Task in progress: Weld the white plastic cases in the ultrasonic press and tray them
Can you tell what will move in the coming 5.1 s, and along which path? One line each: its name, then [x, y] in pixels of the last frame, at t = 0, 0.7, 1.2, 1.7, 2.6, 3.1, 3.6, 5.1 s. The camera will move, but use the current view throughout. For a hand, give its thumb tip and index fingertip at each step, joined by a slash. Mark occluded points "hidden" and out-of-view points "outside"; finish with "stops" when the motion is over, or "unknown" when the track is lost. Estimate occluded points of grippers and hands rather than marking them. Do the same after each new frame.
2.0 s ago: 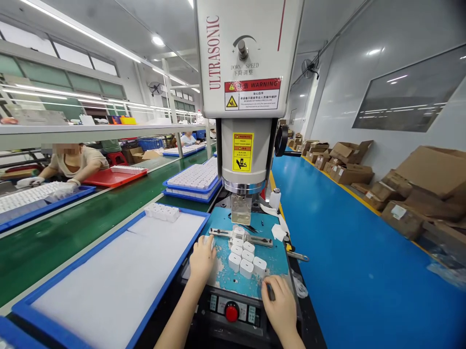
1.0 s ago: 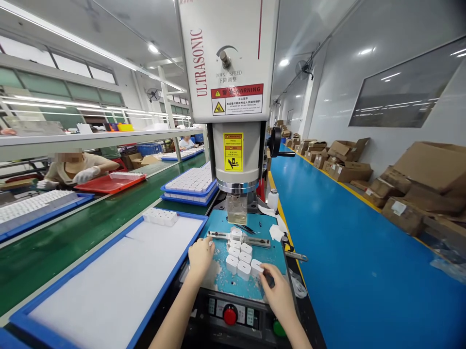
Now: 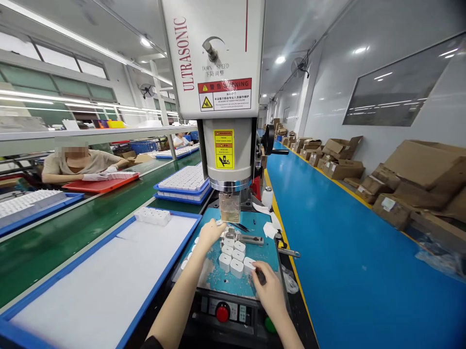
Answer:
white plastic case: [229, 233] [212, 244] stops
white plastic case: [249, 265] [252, 247] [229, 233] [230, 233] [230, 233] [230, 233] [231, 232] [208, 251]
left hand: [223, 224]/[217, 228] [210, 247]/[208, 240] [178, 280]/[182, 278] [180, 281]/[184, 281] [181, 306]/[185, 308] [226, 238]/[222, 230] [232, 225]/[227, 225] [185, 284]/[184, 281]
right hand: [256, 271]/[252, 267] [257, 251]/[255, 247] [235, 234]/[233, 233] [245, 241]/[245, 241] [246, 254]/[239, 248] [248, 253]/[245, 248] [250, 250]/[247, 247] unknown

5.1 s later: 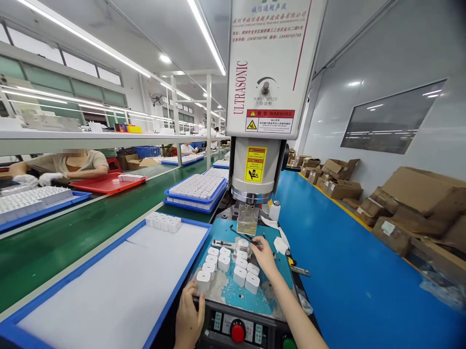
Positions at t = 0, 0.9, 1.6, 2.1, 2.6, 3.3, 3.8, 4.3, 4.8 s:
white plastic case: hidden hidden [244, 244] [225, 254] [221, 268] stops
white plastic case: [253, 269] [254, 269] [262, 264] [261, 264] [255, 245] [248, 245] [242, 245] stops
left hand: [200, 295]/[198, 292] [207, 307]/[208, 306] [251, 245]/[241, 246] [230, 253]/[222, 248] [222, 273]/[214, 255] [202, 293]/[198, 271] [199, 289]/[197, 270] [199, 290]/[198, 273] [199, 291]/[197, 275]

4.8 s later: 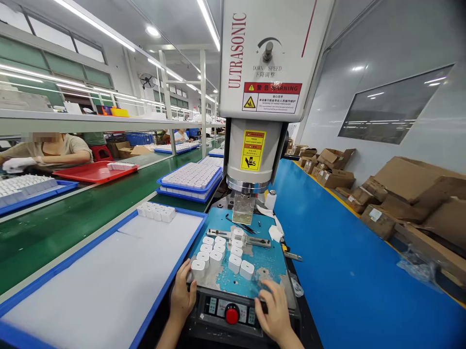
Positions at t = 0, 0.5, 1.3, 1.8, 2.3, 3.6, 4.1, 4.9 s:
white plastic case: [237, 234] [239, 233] [241, 232] [222, 249] [216, 265] stops
white plastic case: [247, 269] [247, 269] [260, 263] [261, 263] [257, 240] [235, 232] stops
left hand: [193, 278]/[191, 264] [202, 289]/[201, 274] [246, 231]/[235, 231] [226, 249]/[218, 240] [217, 270]/[211, 252] [201, 274]/[190, 255] [202, 275]/[192, 255] [200, 276]/[193, 257]
right hand: [262, 296]/[260, 294] [253, 274]/[249, 272] [269, 263]/[270, 262] [269, 263]/[270, 263] [262, 244]/[260, 242] [238, 232]/[235, 230] [242, 233]/[237, 231] [254, 239]/[247, 233]

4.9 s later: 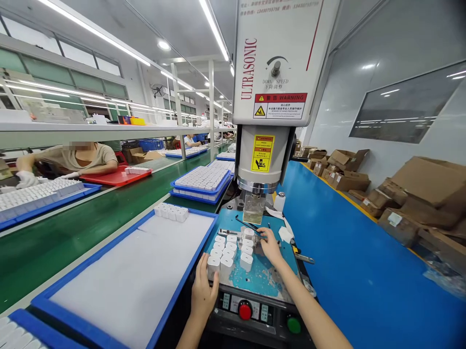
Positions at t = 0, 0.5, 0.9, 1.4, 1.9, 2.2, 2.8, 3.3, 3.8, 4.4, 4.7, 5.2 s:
white plastic case: [248, 234] [248, 234] [248, 232] [247, 231] [246, 229] [241, 242] [244, 263] stops
white plastic case: [246, 262] [246, 262] [247, 261] [272, 253] [273, 252] [273, 252] [253, 232] [248, 232] stops
left hand: [214, 272]/[207, 254] [210, 273]/[207, 259] [212, 294]/[208, 285] [250, 242]/[242, 238] [250, 228]/[240, 224] [245, 243]/[238, 240] [240, 269]/[239, 253] [215, 275]/[218, 263] [208, 273]/[209, 260] [217, 265]/[219, 258] [234, 243]/[234, 239] [239, 236]/[244, 235]
right hand: [264, 239]/[258, 233] [272, 294]/[267, 280] [252, 264]/[249, 264] [279, 256]/[274, 254] [279, 255]/[273, 250] [279, 256]/[272, 251] [259, 233]/[255, 231] [254, 234]/[248, 235] [272, 257]/[269, 249] [268, 254]/[264, 251] [263, 243]/[260, 238] [257, 237]/[252, 234]

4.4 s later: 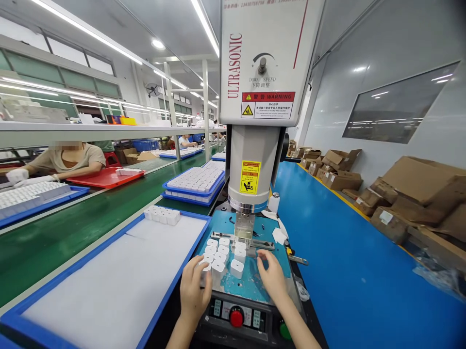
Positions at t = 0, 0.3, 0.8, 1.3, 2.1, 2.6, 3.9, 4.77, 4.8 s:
white plastic case: [241, 237] [241, 236] [241, 236] [243, 235] [260, 276] stops
white plastic case: [241, 246] [241, 246] [241, 246] [241, 246] [241, 246] [240, 246] [240, 237] hidden hidden
left hand: [207, 273]/[209, 265] [226, 248]/[227, 245] [232, 241]/[238, 239] [233, 241]/[240, 235] [223, 250]/[233, 244] [197, 272]/[208, 266] [194, 285]/[192, 269] [193, 295]/[194, 283] [192, 294]/[194, 281]
right hand: [261, 260]/[257, 256] [257, 247]/[254, 242] [251, 241]/[246, 238] [246, 236]/[246, 231] [263, 257]/[258, 247] [247, 250]/[240, 249] [258, 241]/[254, 238] [247, 259]/[242, 254] [246, 259]/[241, 254]

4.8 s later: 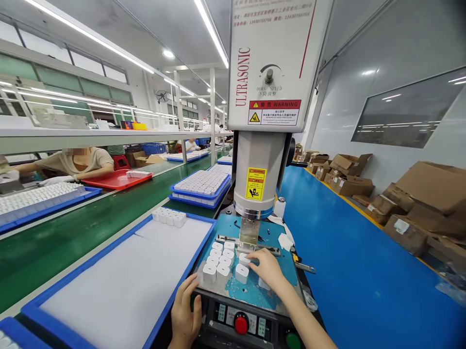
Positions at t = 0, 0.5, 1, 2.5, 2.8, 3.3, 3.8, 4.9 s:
white plastic case: [264, 282] [264, 282] [264, 282] [264, 282] [264, 282] [264, 282] [262, 279] [239, 277]
white plastic case: [245, 259] [247, 259] [266, 247] [247, 239] [247, 239] hidden hidden [245, 238]
left hand: [197, 294]/[199, 282] [233, 247]/[236, 245] unknown
right hand: [251, 262]/[245, 257] [254, 260]/[248, 258] [274, 248]/[269, 245] [286, 273]/[282, 273] [283, 306]/[281, 298] [278, 299]/[278, 290] [266, 283]/[264, 276] [243, 236]/[250, 235]

